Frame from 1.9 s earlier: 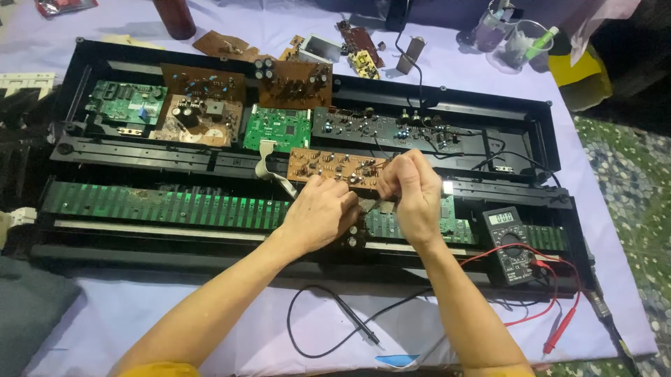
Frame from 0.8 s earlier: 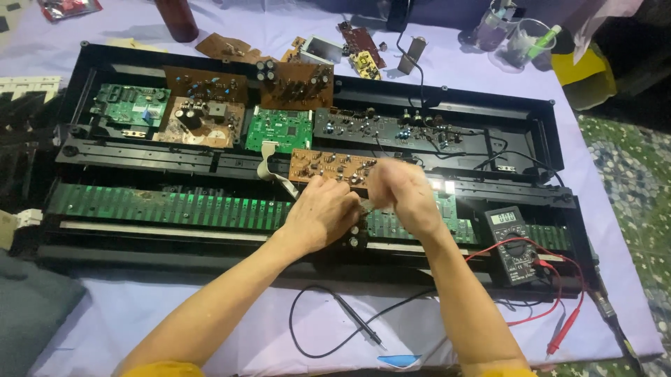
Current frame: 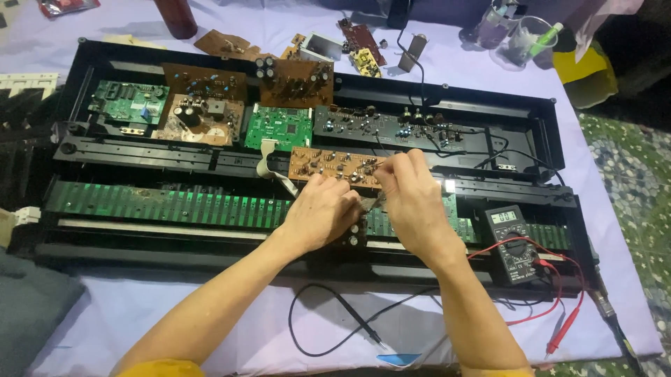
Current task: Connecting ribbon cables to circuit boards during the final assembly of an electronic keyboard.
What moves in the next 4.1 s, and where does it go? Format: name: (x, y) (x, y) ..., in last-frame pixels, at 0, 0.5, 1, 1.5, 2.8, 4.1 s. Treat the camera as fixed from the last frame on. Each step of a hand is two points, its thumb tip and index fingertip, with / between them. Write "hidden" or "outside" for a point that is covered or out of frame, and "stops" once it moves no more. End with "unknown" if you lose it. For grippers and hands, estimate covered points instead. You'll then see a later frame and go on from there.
right hand: (380, 168)/(383, 175) (372, 178)/(375, 173) (374, 178)/(371, 170) (377, 176)/(374, 164) stops

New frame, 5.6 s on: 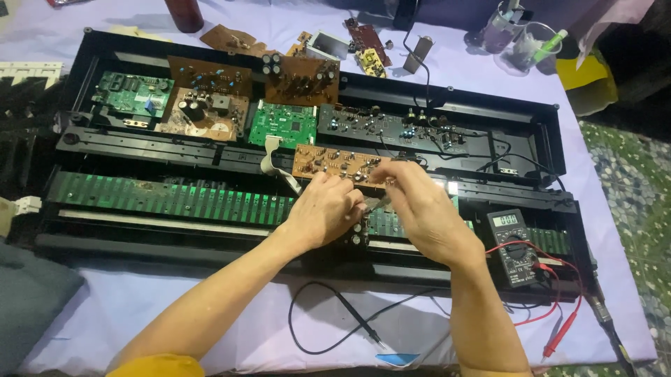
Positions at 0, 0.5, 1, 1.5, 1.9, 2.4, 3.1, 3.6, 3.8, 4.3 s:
thin metal screwdriver: (384, 199) (387, 200) (388, 199) (388, 198) (390, 194) (387, 193) (390, 194) (394, 189) (387, 200) (385, 198)
right hand: (388, 187)/(371, 173) (405, 198)/(380, 176) (394, 195)/(376, 165) (394, 194)/(378, 169) (399, 183)/(393, 153) (383, 170)/(391, 173) (389, 175)/(394, 163) (393, 164)/(395, 155) (395, 195)/(371, 172) (382, 192)/(375, 184)

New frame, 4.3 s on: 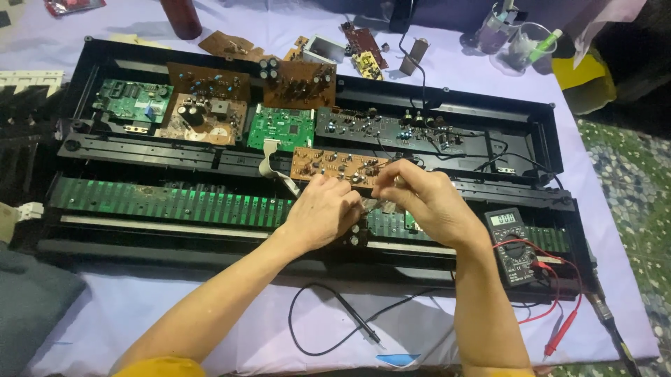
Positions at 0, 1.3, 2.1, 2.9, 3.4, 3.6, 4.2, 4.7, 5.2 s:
thin metal screwdriver: (382, 199) (428, 214) (420, 218) (422, 214) (420, 214) (411, 223) (410, 218) stops
right hand: (379, 193)/(372, 184) (437, 185)/(436, 185) (429, 198)/(410, 206) (450, 171)/(428, 192) (460, 168)/(428, 189) (458, 170)/(420, 196) (409, 198)/(421, 181) (421, 192)/(412, 180) (415, 190)/(412, 186)

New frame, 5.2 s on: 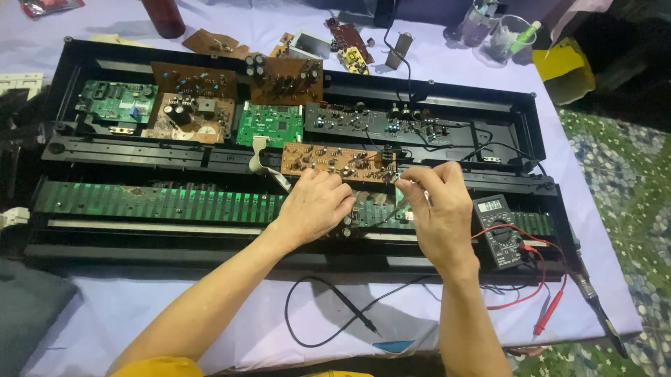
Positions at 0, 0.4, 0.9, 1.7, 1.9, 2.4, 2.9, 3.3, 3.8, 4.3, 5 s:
right hand: (404, 178)/(401, 175) (414, 192)/(403, 174) (417, 185)/(401, 173) (409, 178)/(386, 170) (406, 183)/(386, 171) (402, 178)/(386, 180) (393, 181)/(384, 186) (413, 191)/(390, 182) (409, 195)/(390, 173) (403, 199)/(383, 177) (396, 180)/(402, 173)

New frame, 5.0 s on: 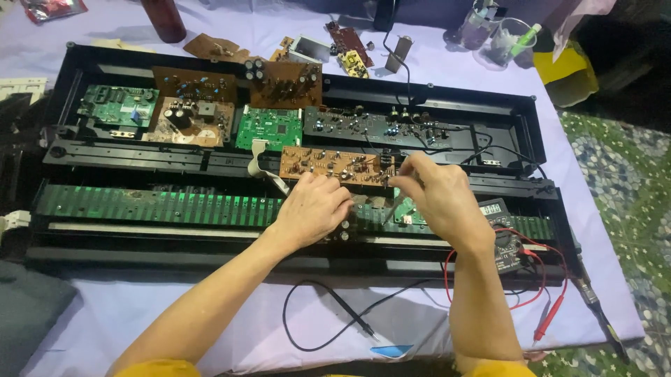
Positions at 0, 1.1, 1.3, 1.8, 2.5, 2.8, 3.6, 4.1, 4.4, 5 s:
thin metal screwdriver: (397, 200) (399, 203) (400, 205) (400, 208) (457, 204) (451, 209) (445, 211) (445, 214) (439, 218) (447, 209)
right hand: (394, 184)/(399, 177) (399, 190)/(397, 183) (399, 195)/(389, 180) (402, 199)/(396, 199) (495, 167)/(494, 169) (500, 161)/(483, 200) (480, 163)/(470, 201) (481, 173)/(460, 204) (464, 172)/(459, 215) (455, 191)/(450, 188)

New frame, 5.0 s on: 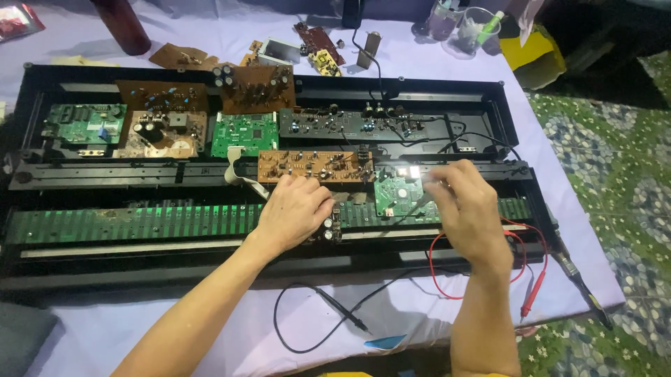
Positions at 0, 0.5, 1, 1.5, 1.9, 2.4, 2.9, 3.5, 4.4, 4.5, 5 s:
left hand: (333, 201)/(325, 200) (334, 200)/(324, 201) (333, 202)/(324, 201) (333, 201)/(324, 202) (333, 201)/(324, 202) (332, 202)/(325, 202) (333, 201)/(324, 201) (333, 201)/(324, 202) (331, 201)/(327, 195) (329, 197)/(325, 191) (371, 220)/(376, 205)
right hand: (429, 181)/(425, 179) (428, 174)/(425, 172) (434, 176)/(430, 169) (439, 175)/(429, 161) (435, 174)/(424, 158) (436, 167)/(420, 150) (430, 167)/(424, 164) (432, 167)/(428, 161) (426, 179)/(407, 167) (431, 181)/(413, 166) (430, 172)/(423, 153)

